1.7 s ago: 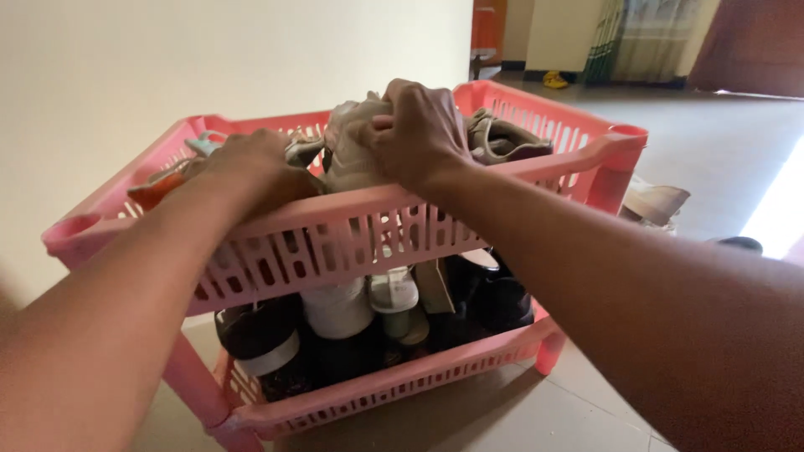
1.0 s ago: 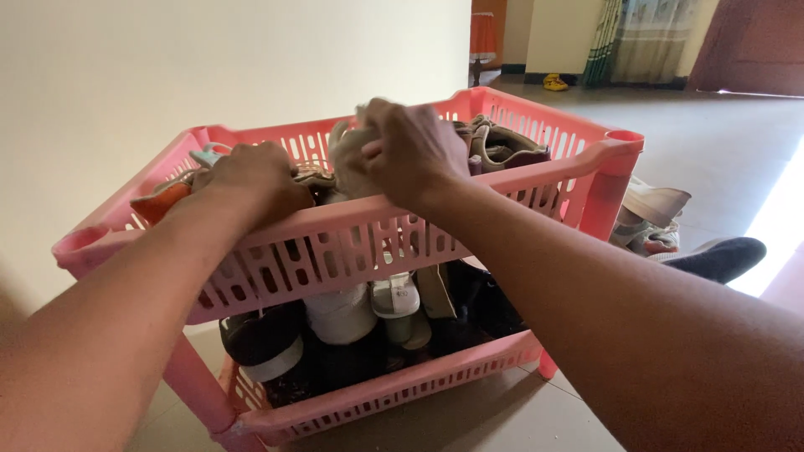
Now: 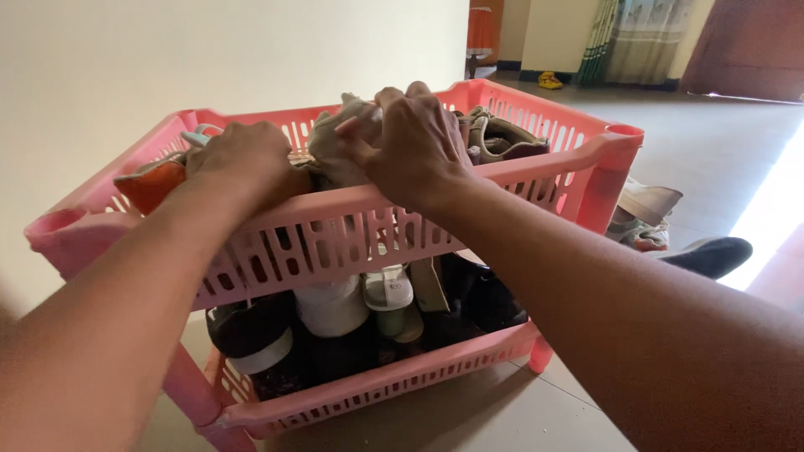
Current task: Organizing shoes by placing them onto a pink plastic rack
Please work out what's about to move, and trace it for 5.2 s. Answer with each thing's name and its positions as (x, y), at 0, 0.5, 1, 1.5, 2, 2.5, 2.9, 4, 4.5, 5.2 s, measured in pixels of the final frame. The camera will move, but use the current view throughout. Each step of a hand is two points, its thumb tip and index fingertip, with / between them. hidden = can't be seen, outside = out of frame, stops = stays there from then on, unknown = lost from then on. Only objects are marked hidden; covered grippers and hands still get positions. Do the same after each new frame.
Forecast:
white sneaker with pink heel tab: (339, 148) (334, 148) (333, 149) (343, 137) (350, 147) (361, 152) stops
brown sandal with dark sole: hidden hidden hidden hidden hidden (401, 132) (435, 77) (413, 108) (398, 119) (417, 78)
left hand: (296, 175)/(273, 167) (316, 164)/(316, 149) (332, 162)/(325, 148) (317, 159)/(318, 151) (343, 165)/(325, 174) (345, 169)/(332, 165) (342, 158)/(321, 172) (352, 155)/(320, 165) (349, 157)/(318, 162) (351, 155)/(318, 159)
right hand: (334, 149)/(378, 118) (344, 170)/(365, 130) (344, 182)/(362, 141) (338, 150)/(361, 121) (374, 133)/(374, 115) (427, 156)/(406, 142) (462, 56)/(457, 57) (426, 86)/(433, 98) (391, 149)/(390, 101) (401, 142)/(410, 111)

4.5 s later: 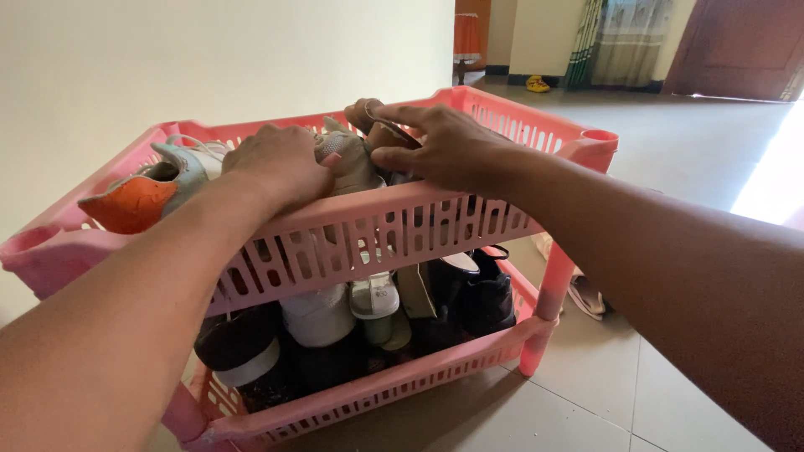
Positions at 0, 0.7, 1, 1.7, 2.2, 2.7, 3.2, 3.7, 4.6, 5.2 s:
white sneaker with pink heel tab: (347, 161) (348, 160) (347, 157) (344, 161) (348, 161) (347, 163) (315, 145) stops
brown sandal with dark sole: (383, 128) (401, 87) (394, 130) (386, 139) (396, 143) (394, 145) (399, 148) (406, 146) (406, 141) (426, 148)
left hand: (337, 167)/(306, 172) (339, 164)/(306, 169) (334, 173)/(305, 172) (341, 167)/(307, 174) (334, 174)/(307, 175) (336, 176)/(307, 176) (322, 139)/(313, 119) (407, 149)/(399, 146) (411, 137)/(393, 169) (432, 139)/(428, 162)
right hand: (376, 158)/(376, 111) (387, 151)/(396, 119) (384, 174)/(395, 141) (384, 132)/(398, 133) (376, 150)/(414, 130) (380, 165)/(407, 170) (386, 174)/(418, 147) (392, 174)/(414, 152) (411, 165)/(418, 143) (431, 154)/(423, 136)

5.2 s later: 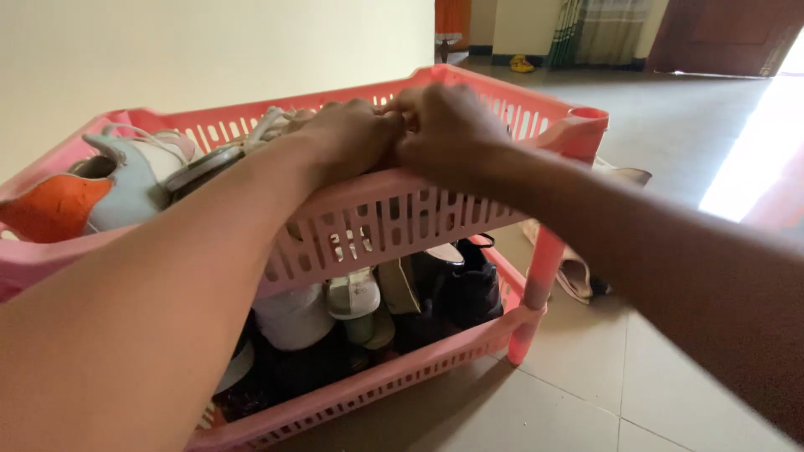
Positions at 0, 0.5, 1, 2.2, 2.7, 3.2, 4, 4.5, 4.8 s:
brown sandal with dark sole: (394, 131) (397, 137) (394, 139) (390, 117) (401, 134) (368, 139) (356, 144) stops
olive-beige lace-up sneaker: (502, 131) (442, 127) (438, 121) (437, 123) (435, 124) (432, 125) (437, 126) (427, 126) (428, 127)
left hand: (400, 120)/(398, 145) (403, 110)/(396, 163) (402, 134)/(373, 162) (362, 113)/(368, 121) (395, 146)/(379, 139) (405, 91)/(385, 87) (402, 109)/(377, 119) (399, 110)/(386, 119) (417, 114)/(404, 125)
right hand: (399, 136)/(391, 117) (466, 149)/(488, 110) (453, 126)/(489, 135) (451, 146)/(474, 156) (449, 148)/(472, 151) (447, 146)/(479, 159) (444, 143)/(469, 152) stops

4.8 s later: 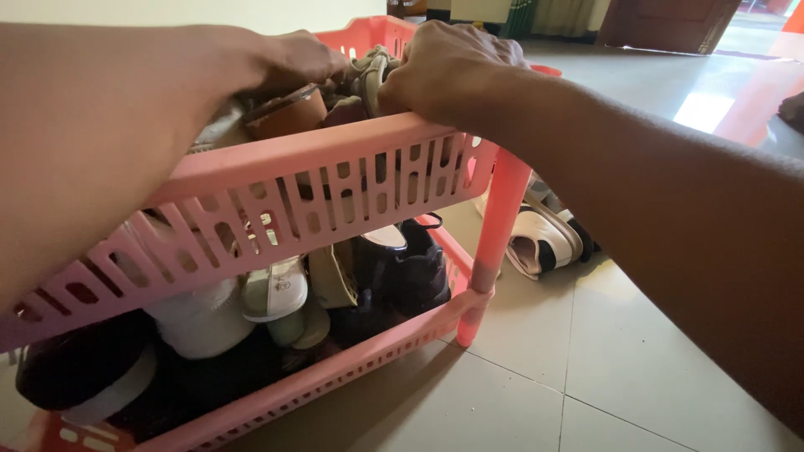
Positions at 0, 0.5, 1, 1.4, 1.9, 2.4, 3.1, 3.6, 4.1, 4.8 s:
white sneaker with black stripes: (540, 239) (540, 239) (540, 239) (540, 239) (540, 239) (540, 239) (540, 239) (530, 228) (583, 247) (603, 271)
mint green and white sneaker: hidden hidden hidden hidden outside outside outside outside outside (792, 322)
left hand: (358, 72)/(346, 86) (363, 98)/(352, 106) (321, 231)/(299, 93) (324, 220)/(308, 112) (342, 207)/(300, 114) (491, 354)/(512, 271) (510, 326)/(513, 291) (506, 326)/(501, 302) (539, 333)/(533, 273) (569, 315)/(559, 297)
right hand: (383, 109)/(412, 111) (389, 75)/(417, 93) (417, 131)/(411, 98) (416, 214)/(413, 101) (432, 219)/(417, 95) (530, 293)/(510, 247) (534, 295)/(524, 269) (561, 278)/(552, 268) (537, 309)/(552, 314) (739, 358)/(749, 308)

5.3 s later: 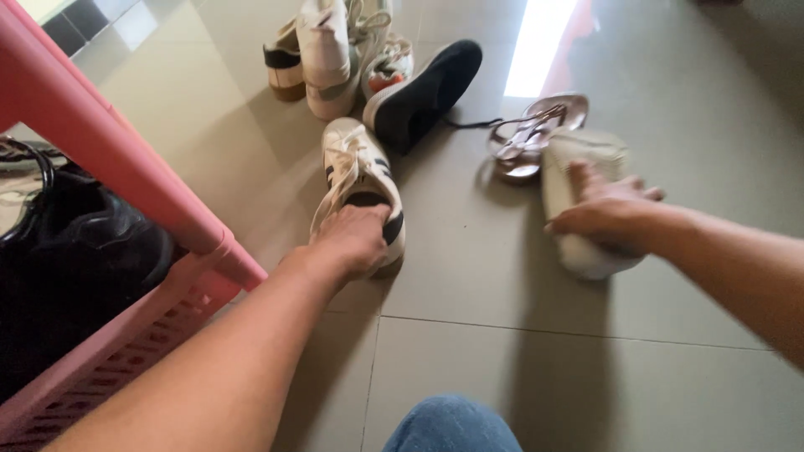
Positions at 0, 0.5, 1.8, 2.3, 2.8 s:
white sneaker with black stripes: (359, 186) (354, 235) (356, 250) (358, 250) (364, 248)
mint green and white sneaker: (590, 201) (488, 240) (456, 270) (459, 272) (463, 273)
left hand: (370, 239)/(387, 221) (363, 313)/(371, 295) (398, 359)/(387, 302) stops
right hand: (548, 232)/(578, 163) (518, 191)/(484, 204) (455, 349)/(440, 242) (453, 348)/(442, 249) (454, 347)/(441, 252)

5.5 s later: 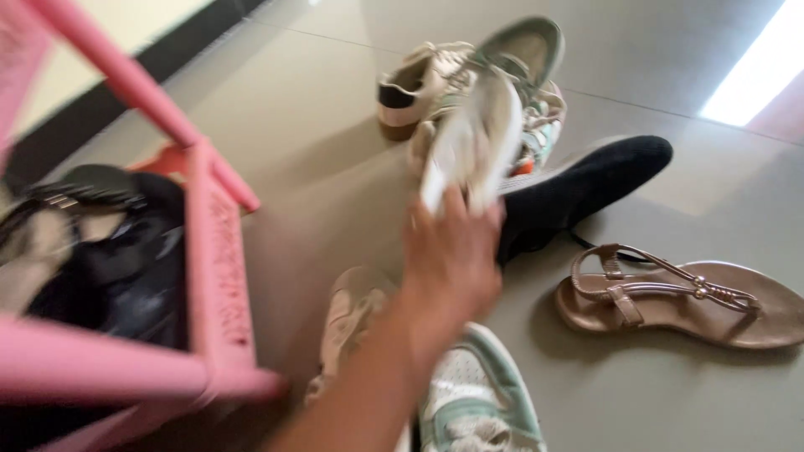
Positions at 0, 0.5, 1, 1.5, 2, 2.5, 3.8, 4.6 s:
rose-gold thong sandal: (685, 299) (685, 299) (593, 251) (468, 319) outside stops
white canvas shoe with pink trim: (475, 144) (374, 342) (365, 335) (367, 347) (385, 317) (391, 403) stops
black sneaker with white sole: (578, 195) (578, 195) (578, 195) (578, 195) (578, 195) (578, 195) (539, 223) (519, 304)
left hand: (480, 262)/(493, 212) outside/(429, 357) outside/(413, 376) outside/(418, 394) outside/(409, 373) (342, 307)/(341, 296) (480, 179)/(459, 191) (505, 190)/(508, 155)

